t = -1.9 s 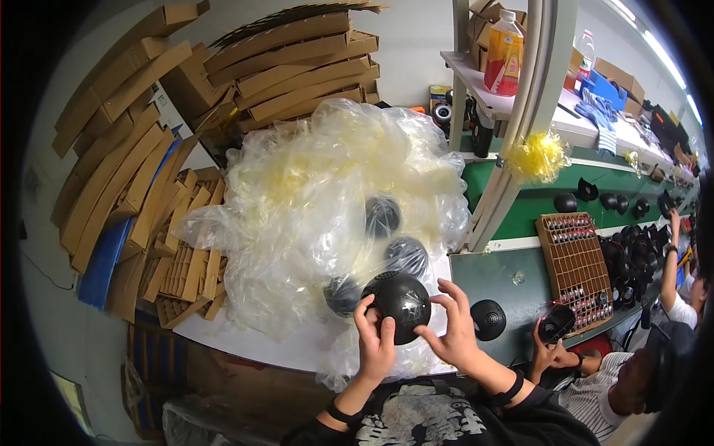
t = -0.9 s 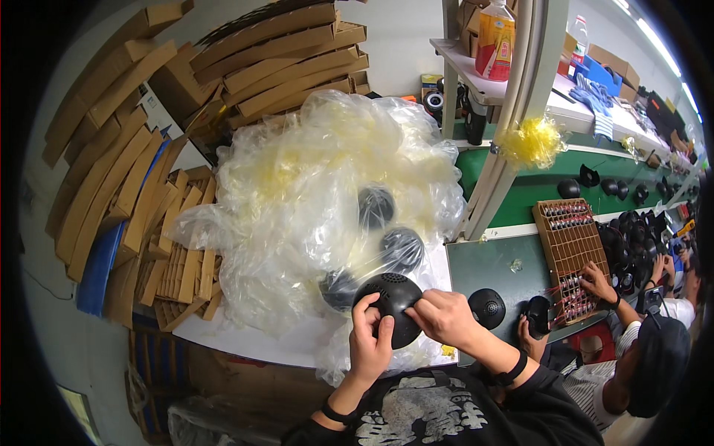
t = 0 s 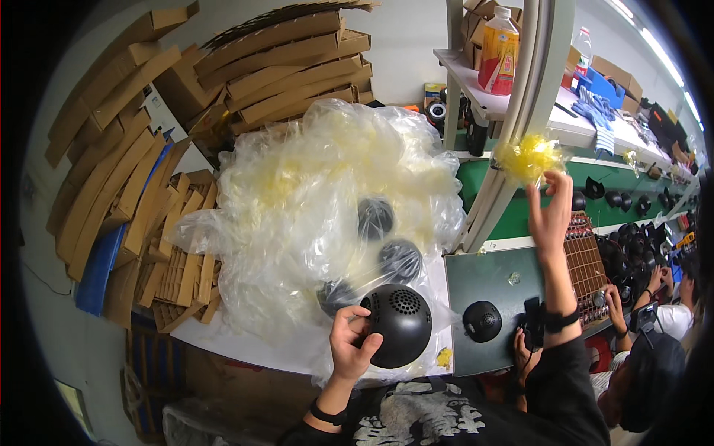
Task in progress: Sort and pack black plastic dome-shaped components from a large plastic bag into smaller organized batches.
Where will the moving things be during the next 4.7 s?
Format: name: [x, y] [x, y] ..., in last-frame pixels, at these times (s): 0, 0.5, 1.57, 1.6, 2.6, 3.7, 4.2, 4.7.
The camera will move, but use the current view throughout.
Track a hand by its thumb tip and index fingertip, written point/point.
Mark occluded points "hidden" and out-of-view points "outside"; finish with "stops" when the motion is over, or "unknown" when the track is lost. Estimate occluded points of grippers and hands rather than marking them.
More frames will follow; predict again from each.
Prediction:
black dome shell with grille: [398, 320] [414, 369] [492, 267] [489, 272] [480, 276] stops
black notched dome shell: [377, 338] [392, 382] [369, 351] [368, 351] [330, 352] [520, 239] [512, 223] hidden
clear plastic bag: [376, 307] [376, 307] [376, 307] [376, 307] [376, 307] [387, 308] [388, 303] [380, 291]
left hand: [379, 333]/[362, 310] [388, 333]/[398, 322] [334, 309]/[347, 319] [333, 309]/[345, 319] [294, 312]/[305, 327] [383, 312]/[380, 304] [399, 329]/[385, 310] [400, 313]/[396, 310]
right hand: [532, 185]/[546, 176] [434, 389]/[401, 336] [482, 276]/[508, 261] [477, 281]/[503, 261] [546, 161]/[561, 154] [532, 220]/[521, 223] [514, 224]/[516, 224] [405, 331]/[402, 301]

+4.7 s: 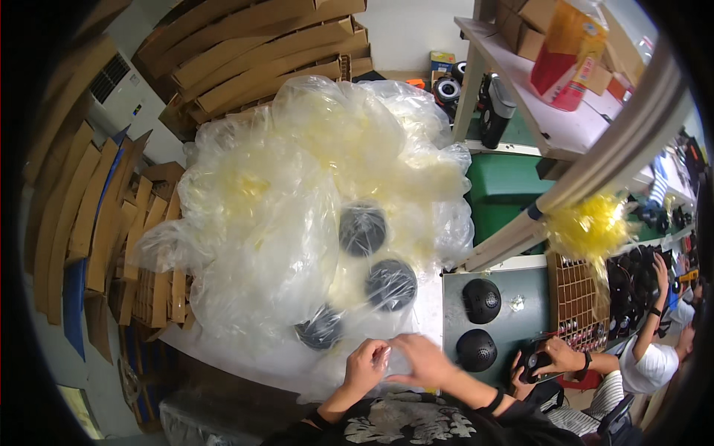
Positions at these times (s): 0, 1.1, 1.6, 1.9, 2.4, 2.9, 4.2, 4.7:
black dome shell with grille: [392, 284] [400, 361] [384, 397] [385, 415] [376, 411] [369, 410] [370, 406] [384, 401]
black notched dome shell: hidden [390, 368] [363, 404] [361, 419] [355, 416] [349, 412] [349, 409] [361, 404]
clear plastic bag: [366, 334] [365, 351] [373, 434] stops
left hand: [388, 351]/[385, 347] [403, 354]/[394, 339] [343, 393]/[355, 380] [340, 395]/[354, 387] [342, 397]/[347, 386] [347, 405]/[344, 390] [339, 399]/[330, 385] [358, 402]/[350, 384]
right hand: [392, 373]/[391, 343] [422, 330]/[420, 325] [424, 407]/[424, 394] [405, 431]/[413, 408] [397, 433]/[407, 426] [410, 423]/[409, 414] [402, 424]/[406, 421] [398, 423]/[424, 423]

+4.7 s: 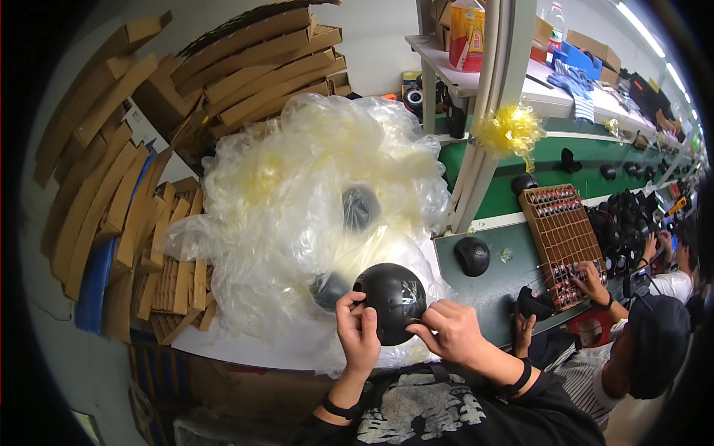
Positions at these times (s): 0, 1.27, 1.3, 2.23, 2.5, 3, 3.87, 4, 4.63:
black dome shell with grille: [392, 301] [400, 331] [405, 334] [471, 297] [479, 298] [479, 298] [479, 298] [479, 298] hidden
black notched dome shell: [373, 312] [378, 356] [380, 359] [383, 338] [382, 338] [323, 334] [434, 303] [472, 257] hidden
clear plastic bag: [382, 263] [382, 263] [382, 263] [382, 263] [382, 263] [382, 263] [382, 263] [369, 285] [372, 255]
left hand: [369, 307]/[361, 294] [371, 347]/[372, 304] [372, 349]/[378, 306] [351, 298]/[359, 316] [349, 296]/[355, 314] [279, 308]/[291, 323] [400, 313]/[409, 315] [403, 318]/[402, 314] [421, 327]/[419, 319]
right hand: [410, 330]/[433, 326] [461, 312]/[442, 263] [440, 362]/[408, 295] [466, 313]/[480, 273] [439, 337]/[429, 321] [528, 137]/[542, 125] [444, 329]/[442, 277] [472, 280]/[485, 235] [510, 188]/[507, 188]

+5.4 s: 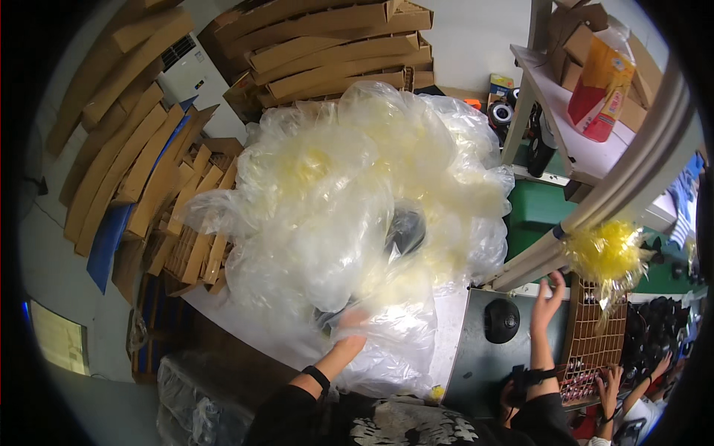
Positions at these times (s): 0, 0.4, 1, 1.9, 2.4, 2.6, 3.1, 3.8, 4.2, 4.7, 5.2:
black dome shell with grille: [336, 318] [330, 323] [323, 396] [277, 420] [356, 442] [388, 413] [371, 377] [354, 413] [340, 431] [351, 407] [374, 390]
black notched dome shell: hidden hidden [331, 377] [296, 405] [352, 408] [380, 378] [365, 350] [355, 381] [345, 393] [349, 384] [368, 377]
clear plastic bag: [387, 329] [380, 329] [376, 329] [389, 339] [390, 365] stops
left hand: [367, 323]/[369, 314] [364, 323]/[364, 312] [317, 357]/[331, 341] [285, 416]/[292, 396] [359, 424]/[360, 405] [393, 386]/[383, 357] [365, 336]/[356, 317] [347, 364]/[343, 344] [346, 372]/[339, 349] [371, 376]/[359, 353] [392, 364]/[383, 344]
right hand: [545, 282]/[551, 277] [396, 389]/[390, 372] [393, 321]/[393, 316] [377, 349]/[388, 341] [390, 381]/[405, 386] [409, 373]/[421, 384] [538, 387]/[537, 403] [472, 352]/[500, 340] [399, 418]/[391, 409] [393, 413]/[381, 402] [400, 404]/[399, 399]

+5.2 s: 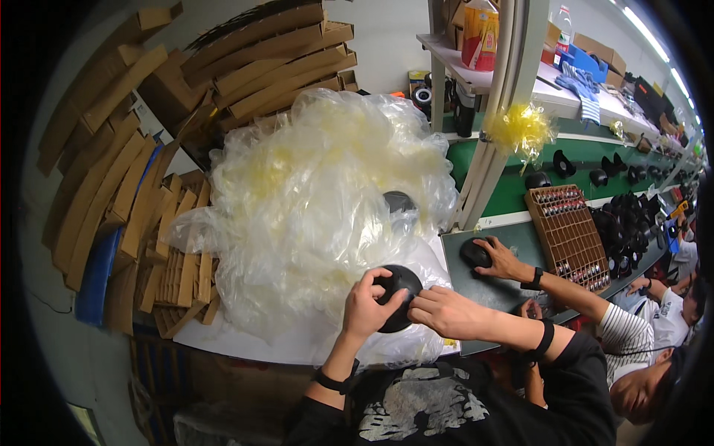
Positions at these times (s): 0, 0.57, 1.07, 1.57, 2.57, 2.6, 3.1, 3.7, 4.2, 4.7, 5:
black dome shell with grille: [397, 295] [387, 307] [387, 319] [391, 324] [424, 328] [434, 314] [479, 260] [484, 301] stops
black notched dome shell: [385, 311] [374, 320] [375, 331] [379, 338] [399, 358] [407, 358] [427, 349] [381, 341] [281, 316] [368, 337] [419, 314]
left hand: [401, 293]/[387, 277] [382, 308]/[367, 292] [382, 317]/[370, 301] [386, 321]/[376, 307] [376, 319]/[396, 307] [376, 317]/[397, 307] [406, 308]/[408, 328] [358, 300]/[361, 314] [276, 298]/[281, 310] [334, 305]/[339, 318] [397, 291]/[409, 293]
right hand: [425, 323]/[421, 318] [540, 141]/[543, 144] [545, 119]/[553, 130] [544, 114]/[552, 128] [442, 352]/[413, 300] [447, 340]/[423, 288] [503, 249]/[483, 240] [455, 312]/[456, 277] [556, 207]/[555, 215] [520, 187]/[550, 156] [424, 342]/[427, 288]

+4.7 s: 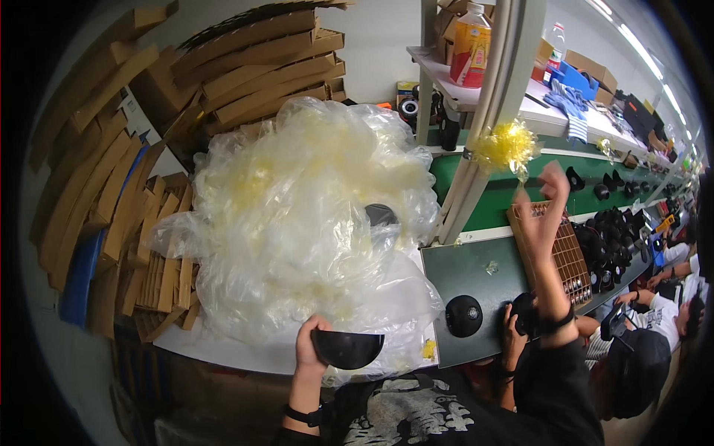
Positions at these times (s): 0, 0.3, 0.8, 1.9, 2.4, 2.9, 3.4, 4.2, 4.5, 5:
black notched dome shell: [347, 348] [398, 327] [499, 243] [499, 204] stops
round black plastic housing: [380, 219] [380, 219] [380, 219] [380, 219] [380, 219] [370, 217] [382, 289] [370, 353] [355, 363] [349, 320]
clear plastic bag: [382, 303] [382, 303] [386, 292] [361, 234] [368, 203] [362, 217] [371, 265] [378, 337] [375, 357] [331, 345]
left hand: [314, 316]/[318, 329] [377, 303]/[389, 306] [394, 302]/[393, 290] [372, 278]/[372, 266] [361, 242]/[355, 237] [349, 265]/[348, 262] [341, 302]/[349, 293] [371, 329]/[367, 312] [372, 335]/[366, 314] [345, 308]/[333, 282]
right hand: [504, 205]/[537, 175] [402, 355]/[407, 302] [496, 230]/[510, 220] [490, 218]/[492, 219] [372, 256]/[381, 222] [357, 257]/[353, 255] [354, 292]/[348, 293] [350, 393]/[353, 391] [366, 378]/[359, 373] [372, 337]/[359, 295]

